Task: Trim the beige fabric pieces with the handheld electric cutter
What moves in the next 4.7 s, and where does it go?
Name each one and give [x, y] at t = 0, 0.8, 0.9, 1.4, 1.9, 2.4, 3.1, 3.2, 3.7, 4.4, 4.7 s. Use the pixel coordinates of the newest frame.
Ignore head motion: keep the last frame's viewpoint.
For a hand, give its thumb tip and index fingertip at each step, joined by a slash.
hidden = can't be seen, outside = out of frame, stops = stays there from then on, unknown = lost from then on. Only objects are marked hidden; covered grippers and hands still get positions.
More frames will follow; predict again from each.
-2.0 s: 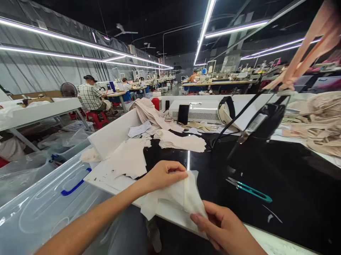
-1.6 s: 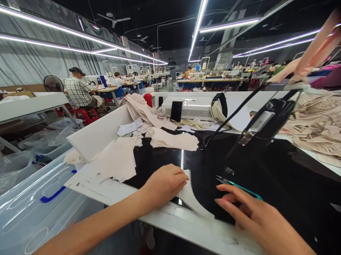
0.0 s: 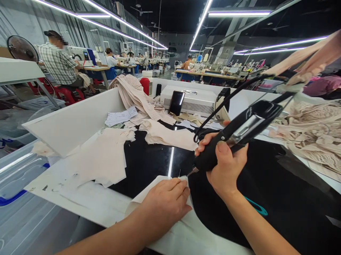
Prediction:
black handheld electric cutter: [237, 135] [238, 136] [238, 136] [238, 137] [234, 135] [233, 137] [247, 130] [257, 127] [299, 167] [265, 158] [268, 156]
beige fabric piece: [178, 205] [179, 207] [178, 205] [178, 205] [177, 205] [177, 205] [176, 198] [168, 187] [148, 178] stops
left hand: [193, 204]/[188, 190] [192, 200]/[188, 191] [191, 201]/[188, 189] [188, 202]/[186, 190] [189, 201]/[186, 190] [188, 204]/[186, 189] [179, 192]/[179, 181] [170, 182]/[172, 172] [183, 206]/[183, 198] [181, 205]/[182, 193] [180, 204]/[181, 192]
right hand: [214, 138]/[220, 127] [212, 140]/[220, 135] [212, 140]/[220, 135] [213, 140]/[221, 135] [210, 138]/[218, 135] [208, 141]/[214, 131] [208, 139]/[220, 133] [208, 142]/[224, 134] [224, 158]/[238, 150] [212, 153]/[225, 146] [213, 152]/[226, 145]

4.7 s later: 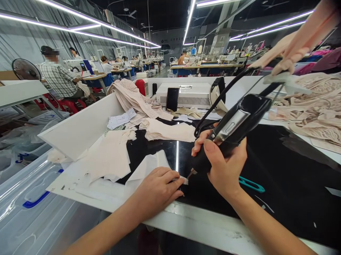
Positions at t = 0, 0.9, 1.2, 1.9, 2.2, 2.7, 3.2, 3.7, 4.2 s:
black handheld electric cutter: [232, 130] [237, 128] [230, 131] [229, 131] [234, 134] [242, 135] [252, 141] stops
beige fabric piece: [151, 170] [151, 169] [151, 169] [151, 169] [151, 169] [157, 167] [160, 172] stops
left hand: [184, 192]/[184, 182] [183, 192]/[184, 181] [184, 191]/[185, 181] [182, 192]/[183, 181] [183, 192]/[184, 181] [176, 186]/[177, 179] [181, 191]/[180, 183] [179, 179]/[179, 182] [178, 181]/[180, 184]
right hand: [202, 138]/[215, 130] [204, 134]/[219, 129] [199, 137]/[215, 133] [199, 138]/[216, 135] [202, 141]/[218, 137] [206, 143]/[222, 136] [215, 146]/[235, 137] [215, 146]/[233, 134] [214, 146]/[234, 133]

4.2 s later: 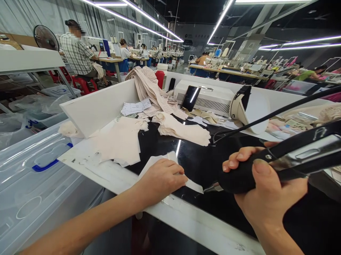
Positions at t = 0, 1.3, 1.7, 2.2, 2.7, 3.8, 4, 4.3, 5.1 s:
black handheld electric cutter: [291, 156] [277, 146] [282, 147] [275, 148] [288, 157] [255, 138] [248, 140] [245, 138] [235, 135]
beige fabric piece: [165, 167] [166, 168] [165, 168] [164, 167] [164, 167] [164, 190] [162, 187] [160, 186] [158, 186]
left hand: [182, 180]/[183, 182] [185, 183]/[184, 184] [185, 181]/[184, 183] [187, 181]/[185, 182] [185, 182]/[185, 182] [167, 177]/[165, 184] [172, 169]/[176, 169] [177, 179]/[185, 170] [174, 182]/[179, 169]
right hand: [242, 155]/[266, 145] [233, 143]/[259, 139] [236, 144]/[261, 140] [229, 147]/[248, 141] [240, 151]/[264, 144] [225, 135]/[238, 139] [221, 134]/[235, 139] [218, 135]/[230, 138] [209, 133]/[223, 135]

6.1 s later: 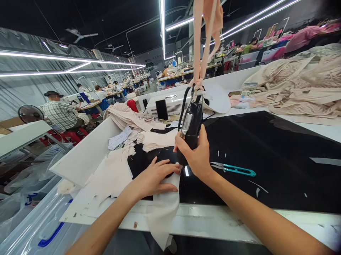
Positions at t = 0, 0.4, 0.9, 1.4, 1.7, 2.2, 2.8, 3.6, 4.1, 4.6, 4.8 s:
black handheld electric cutter: [191, 130] [191, 132] [194, 136] [193, 137] [202, 131] [204, 131] [212, 132] [205, 126] [181, 127] [180, 128] [185, 127]
beige fabric piece: [164, 203] [165, 204] [165, 206] [166, 206] [170, 206] [166, 192] [168, 197] [172, 204] stops
left hand: [176, 192]/[180, 178] [177, 192]/[179, 177] [177, 190]/[180, 177] [178, 189]/[181, 174] [173, 187]/[173, 191] [159, 189]/[175, 193] [169, 173]/[174, 176] [172, 181]/[175, 182] unknown
right hand: [172, 137]/[185, 133] [173, 140]/[185, 135] [173, 143]/[186, 138] [173, 145]/[185, 139] [180, 138]/[194, 135] [182, 137]/[195, 135] [188, 142]/[201, 136] [182, 137]/[198, 130] [164, 134]/[177, 128] [163, 136]/[176, 131] [166, 136]/[179, 130]

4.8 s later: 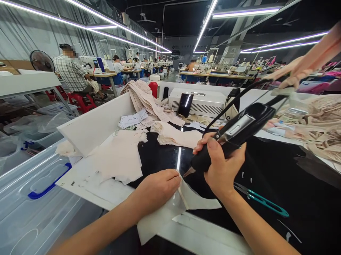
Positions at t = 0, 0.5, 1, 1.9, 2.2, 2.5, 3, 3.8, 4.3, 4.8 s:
black handheld electric cutter: [234, 135] [234, 139] [257, 142] [245, 143] [243, 144] [239, 145] [287, 153] [279, 152] [263, 149] [248, 146]
beige fabric piece: [172, 204] [172, 203] [175, 203] [174, 203] [173, 202] [173, 203] [175, 190] [169, 187] stops
left hand: [177, 184]/[179, 186] [178, 182]/[178, 184] [187, 192]/[184, 194] [183, 193]/[184, 192] [183, 194]/[184, 192] [182, 193]/[184, 193] [187, 195]/[187, 197] [187, 200]/[190, 200] [187, 200]/[190, 198] [188, 200]/[191, 197]
right hand: [204, 136]/[218, 134] [205, 139]/[218, 138] [219, 141]/[232, 140] [210, 142]/[221, 141] [208, 144]/[220, 141] [206, 145]/[218, 144] [238, 153]/[253, 153] [232, 152]/[246, 148] [221, 150]/[233, 147] [213, 146]/[226, 142]

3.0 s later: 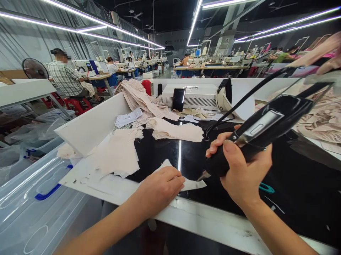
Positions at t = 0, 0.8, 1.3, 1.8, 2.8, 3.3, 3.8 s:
black handheld electric cutter: [257, 132] [250, 131] [234, 130] [222, 130] [279, 124] stops
beige fabric piece: [170, 179] [165, 177] [165, 178] [165, 178] [160, 190] [175, 146] [174, 131]
left hand: [183, 183]/[183, 186] [183, 188]/[186, 188] [183, 188]/[187, 187] [184, 188]/[187, 186] [176, 168]/[175, 170] [164, 122]/[167, 117] [163, 118]/[160, 114]
right hand: [220, 138]/[236, 137] [214, 138]/[229, 133] [205, 136]/[218, 134] [197, 134]/[212, 130] [226, 164]/[233, 159] [179, 146]/[176, 149] unknown

